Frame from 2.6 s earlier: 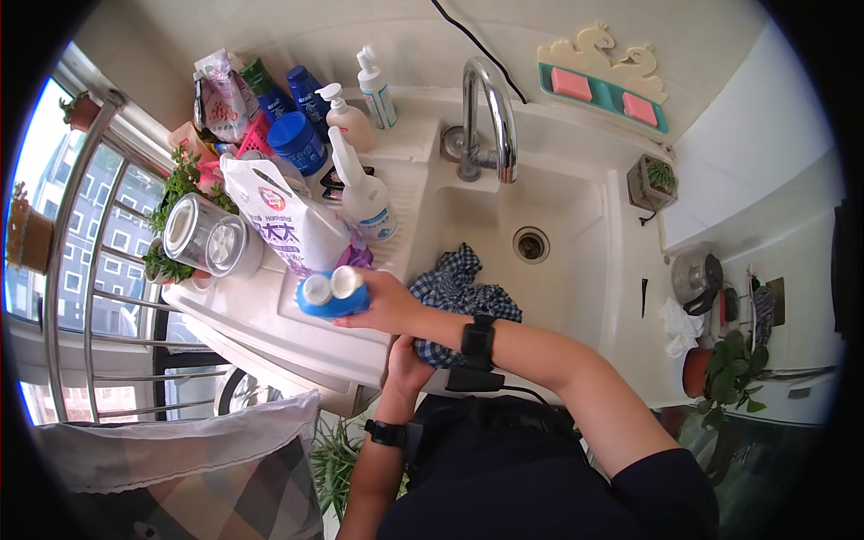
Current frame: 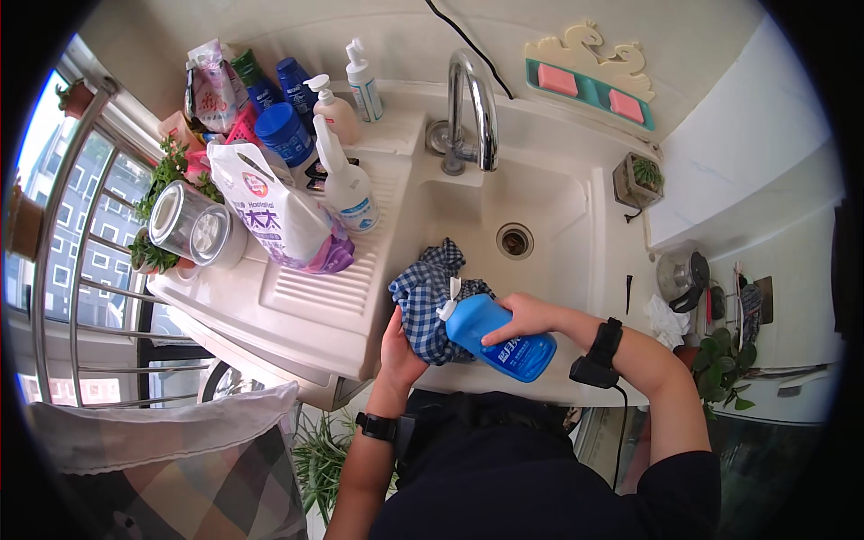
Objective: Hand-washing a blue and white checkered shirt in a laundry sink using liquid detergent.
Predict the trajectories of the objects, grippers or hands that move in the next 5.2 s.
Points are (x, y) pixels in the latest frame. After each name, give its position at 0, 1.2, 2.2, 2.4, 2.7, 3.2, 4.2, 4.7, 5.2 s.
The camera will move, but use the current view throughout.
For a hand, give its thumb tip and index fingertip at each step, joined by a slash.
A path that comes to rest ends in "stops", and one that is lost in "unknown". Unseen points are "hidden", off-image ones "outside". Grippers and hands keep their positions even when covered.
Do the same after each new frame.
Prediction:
blue liquid detergent bottle: (499, 337) (308, 300) stops
blue and white checkered shirt: (432, 300) (447, 292) (452, 302) (451, 304) (461, 305) (472, 303) (510, 295) (524, 294) (477, 288)
left hand: (401, 305)/(431, 295) (410, 313)/(428, 308) (421, 292)/(451, 287) (422, 292)/(451, 289) (409, 297)/(431, 286) (432, 302)/(453, 299) (399, 276)/(430, 278) (408, 269)/(434, 264) (456, 271)/(476, 276)
right hand: (487, 343)/(487, 325) (344, 299)/(339, 262) (467, 284)/(465, 261) (464, 289)/(455, 270) (490, 278)/(485, 277) (516, 266)/(515, 257) (604, 297)/(594, 276) (625, 287)/(610, 280) (466, 272)/(476, 280)

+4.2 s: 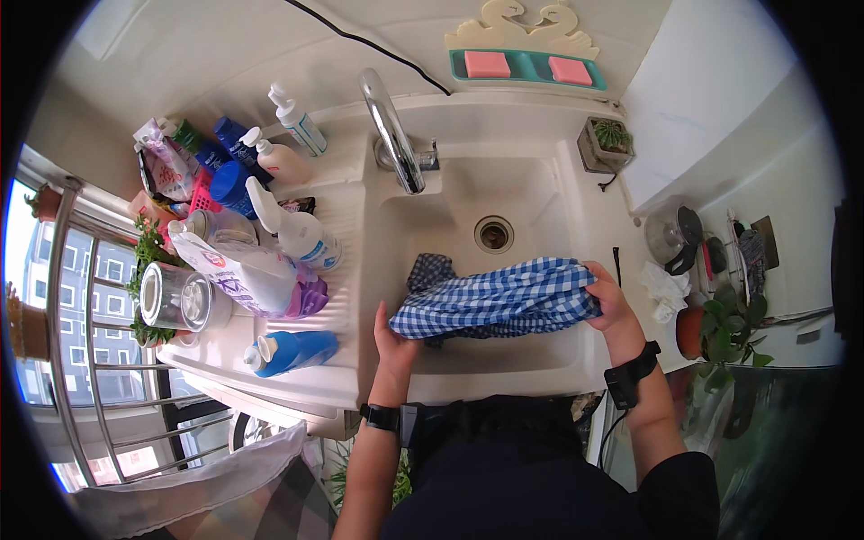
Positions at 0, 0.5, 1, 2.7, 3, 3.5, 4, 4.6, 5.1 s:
blue and white checkered shirt: (489, 300) (501, 296) (456, 297) (460, 305) (463, 302) (472, 307) (480, 304) (493, 304) (497, 303)
left hand: (380, 300)/(412, 295) (384, 294)/(409, 282) (434, 284)/(456, 283) (439, 292)/(457, 288) (434, 289)/(454, 288) (389, 291)/(401, 289) (382, 296)/(389, 293) (363, 297)/(377, 290) (375, 288)/(395, 276)
right hand: (585, 284)/(570, 264) (607, 268)/(590, 263) (437, 287)/(451, 292) (440, 300)/(457, 322) (446, 304)/(461, 328) (524, 290)/(520, 275) (556, 277)/(545, 267) (600, 279)/(588, 267) (612, 267)/(599, 263)

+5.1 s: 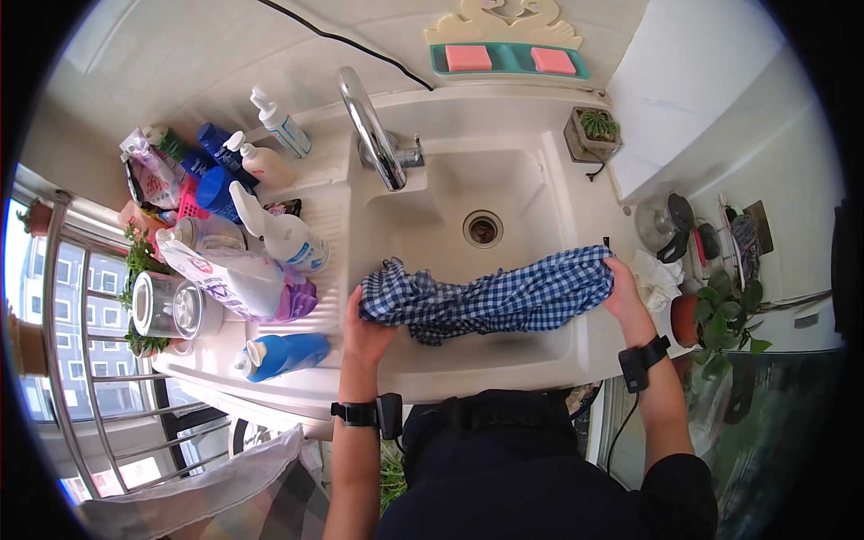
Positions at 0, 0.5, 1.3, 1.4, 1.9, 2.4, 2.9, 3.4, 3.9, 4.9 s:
blue and white checkered shirt: (486, 298) (467, 325) (457, 325) (454, 316) (456, 324) (468, 305) (469, 308) (465, 308) (451, 326) (428, 314)
left hand: (362, 288)/(382, 275) (483, 377)/(485, 352) (426, 313)/(425, 307) (408, 312)/(408, 314) (431, 284)/(442, 282) (406, 302)/(424, 297) (406, 293)/(427, 292) (408, 299)/(426, 295) (422, 290)/(443, 287) (353, 290)/(392, 286)
right hand: (603, 257)/(590, 253) (469, 299)/(463, 300) (466, 321)/(464, 314) (481, 290)/(482, 289) (432, 281)/(446, 282) (407, 297)/(421, 304) (413, 290)/(422, 300) (409, 301)/(418, 311) (436, 276)/(445, 288) (461, 294)/(458, 284)

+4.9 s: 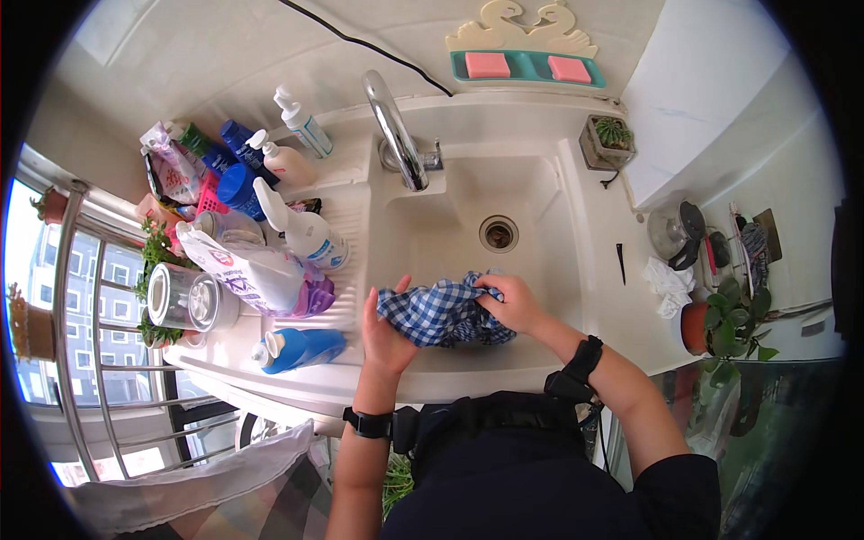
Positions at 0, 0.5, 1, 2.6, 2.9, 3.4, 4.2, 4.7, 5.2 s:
blue and white checkered shirt: (444, 313) (459, 323) (452, 312) (449, 319) (427, 317) (452, 307) (463, 320) (467, 319) (460, 302)
left hand: (372, 287)/(410, 285) (447, 308)/(450, 305) (396, 296)/(405, 299) (420, 293)/(439, 285) (413, 308)/(421, 287) (373, 313)/(409, 304) (439, 296)/(446, 312) (430, 278)/(443, 281) (442, 285)/(456, 285)
right hand: (477, 295)/(475, 286) (461, 304)/(457, 293) (491, 270)/(491, 266) (458, 286)/(459, 288) (454, 345)/(451, 300) (490, 270)/(484, 258) (440, 298)/(446, 292) (442, 298)/(455, 295) (460, 277)/(467, 273)

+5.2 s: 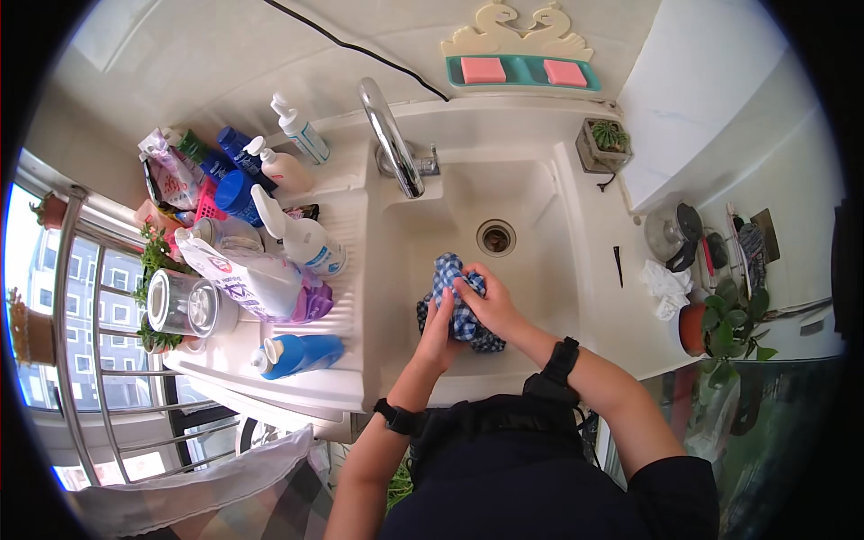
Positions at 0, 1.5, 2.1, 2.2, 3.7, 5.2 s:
blue and white checkered shirt: (458, 306) (455, 305) (457, 298) (457, 298) (451, 311) (444, 286)
left hand: (440, 291)/(454, 290) (475, 338)/(455, 285) (477, 316)/(458, 293) (476, 315)/(457, 293) (434, 331)/(439, 299) (427, 307)/(424, 288)
right hand: (458, 282)/(465, 278) (448, 298)/(452, 271) (440, 306)/(450, 282) (441, 305)/(454, 278) (503, 344)/(507, 311) (477, 356)/(476, 313)

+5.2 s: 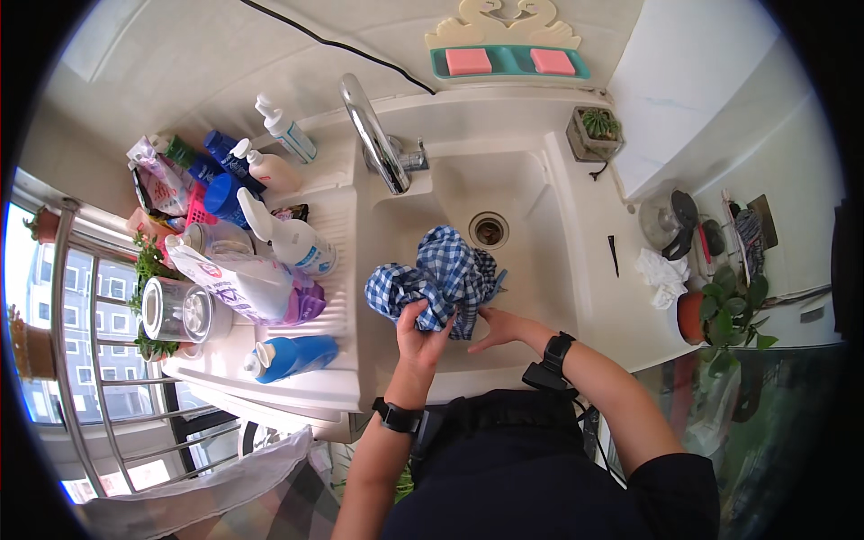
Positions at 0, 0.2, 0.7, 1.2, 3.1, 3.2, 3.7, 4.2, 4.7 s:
blue and white checkered shirt: (439, 281) (442, 278) (438, 283) (443, 299) (453, 292) (454, 295) (455, 293) (456, 293) (456, 304)
left hand: (422, 302)/(419, 283) (424, 303)/(427, 281) (385, 318)/(383, 298) (415, 339)/(415, 314) (417, 298)/(434, 299) (405, 295)/(434, 289) (417, 299)/(436, 298) (430, 300)/(446, 301) (424, 334)/(417, 329)
right hand: (475, 350)/(472, 306) (463, 327)/(471, 293) (539, 258)/(520, 251) (531, 249)/(521, 255) (437, 286)/(446, 288) (420, 312)/(423, 312) (437, 292)/(446, 296) (451, 293)/(457, 296) (518, 316)/(521, 305)

